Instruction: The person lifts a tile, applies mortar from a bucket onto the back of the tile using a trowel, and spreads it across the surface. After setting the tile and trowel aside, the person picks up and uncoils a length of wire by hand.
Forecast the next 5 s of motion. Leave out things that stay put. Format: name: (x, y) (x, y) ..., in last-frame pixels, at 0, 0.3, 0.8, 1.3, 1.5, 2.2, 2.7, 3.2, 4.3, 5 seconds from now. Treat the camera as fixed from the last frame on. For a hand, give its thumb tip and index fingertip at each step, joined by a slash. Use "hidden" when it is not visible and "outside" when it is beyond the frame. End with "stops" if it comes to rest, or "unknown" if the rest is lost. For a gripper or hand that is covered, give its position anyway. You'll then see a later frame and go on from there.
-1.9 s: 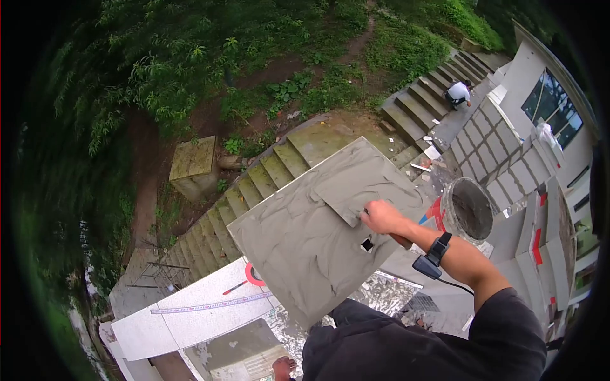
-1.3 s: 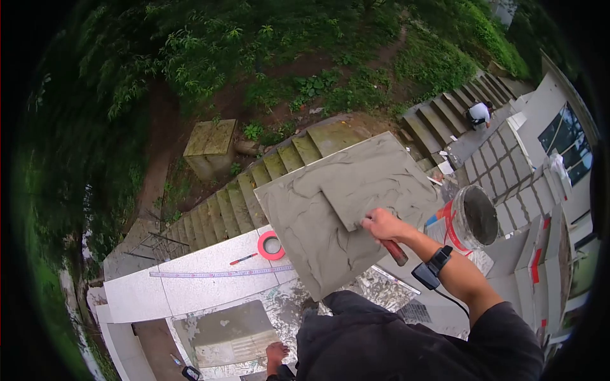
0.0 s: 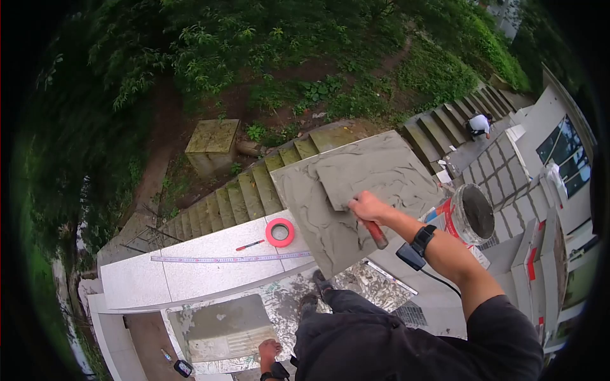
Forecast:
steel trowel with red-brown handle: (347, 203) (367, 214) (416, 255) (413, 258) (449, 251) (492, 264) (505, 231) hidden (468, 217) (468, 217)
white mortar bucket with red handle: (465, 217) (465, 217) (465, 217) (465, 217) (465, 217) (465, 217) (465, 217) (465, 217) (451, 219) (427, 200)
left hand: (273, 340)/(276, 340) (275, 342)/(278, 343) (266, 324)/(269, 327) (266, 323)/(264, 320) (283, 322)/(280, 322) (349, 306)/(348, 310) (429, 271)/(424, 269) (466, 235)/(464, 233) (455, 219)/(456, 218) (444, 238)/(443, 238)
right hand: (355, 202)/(358, 203) (375, 213)/(381, 210) (417, 266)/(420, 268) (416, 266)/(417, 270) (449, 257)/(448, 262) (489, 274)/(486, 278) (506, 243)/(504, 246) (483, 241)/(480, 238) (486, 233)/(477, 229) (483, 248)/(475, 257)

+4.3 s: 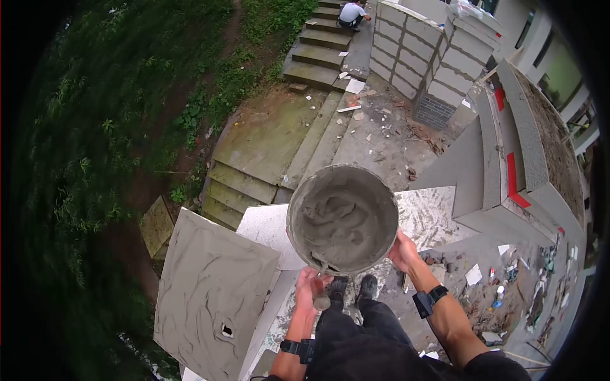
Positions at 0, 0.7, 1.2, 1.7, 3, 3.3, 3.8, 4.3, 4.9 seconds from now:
white mortar bucket with red handle: (342, 220) (303, 208) (303, 208) (303, 208) (303, 208) hidden hidden hidden hidden
green and yellow wire: (582, 129) (582, 129) (582, 129) (582, 129) (572, 133) (580, 113) (583, 108) hidden hidden
left hand: (316, 271)/(317, 269) (329, 282)/(331, 276) (405, 279)/(402, 276) (483, 230)/(479, 219) (537, 26)/(529, 27) unknown
right hand: (399, 225)/(383, 226) (410, 243)/(405, 256) (440, 317)/(439, 315) (451, 302)/(449, 300) (584, 125)/(582, 128) unknown

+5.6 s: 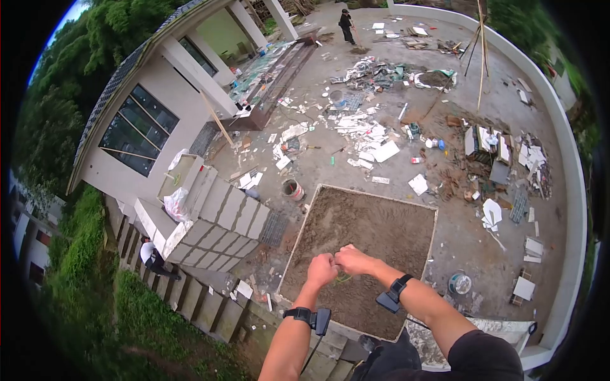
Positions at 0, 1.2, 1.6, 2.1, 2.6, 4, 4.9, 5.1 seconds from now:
green and yellow wire: (341, 273) (340, 270) (337, 265) (338, 272) (341, 271) (330, 261) (350, 257) (359, 298)
left hand: (337, 266)/(330, 266) (334, 266)/(333, 263) (336, 267)/(331, 262) (341, 267)/(340, 268) (330, 264)/(335, 264) (333, 264)/(329, 264) (330, 278)/(333, 277) (335, 291)/(338, 291)
right hand: (340, 267)/(341, 265) (335, 261)/(336, 260) (333, 259)/(333, 258) (334, 258)/(335, 258) (337, 261)/(334, 263) (346, 266)/(340, 265) (397, 228)/(391, 229) (444, 249)/(427, 254)

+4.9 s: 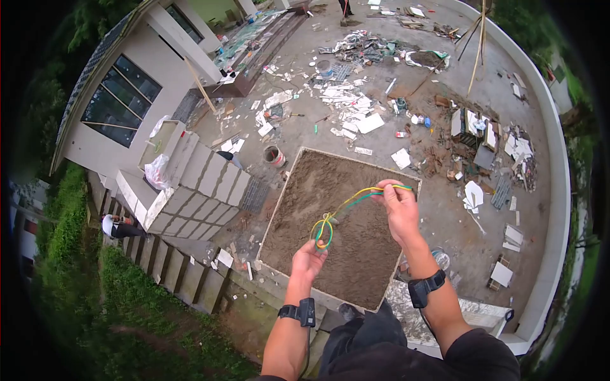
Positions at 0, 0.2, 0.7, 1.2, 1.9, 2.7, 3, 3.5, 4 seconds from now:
green and yellow wire: (333, 217) (350, 247) (383, 362) (425, 253) (422, 227) outside outside (360, 369) (337, 349)
left hand: (311, 241)/(315, 240) (316, 254)/(320, 254) (334, 259)/(319, 246) (318, 210)/(316, 209) (330, 222)/(330, 220) (236, 283)/(262, 256) (360, 362)/(355, 345) (289, 330)/(286, 321) (315, 356)/(310, 348)
right hand: (383, 188)/(377, 188) (438, 203)/(419, 208) unknown

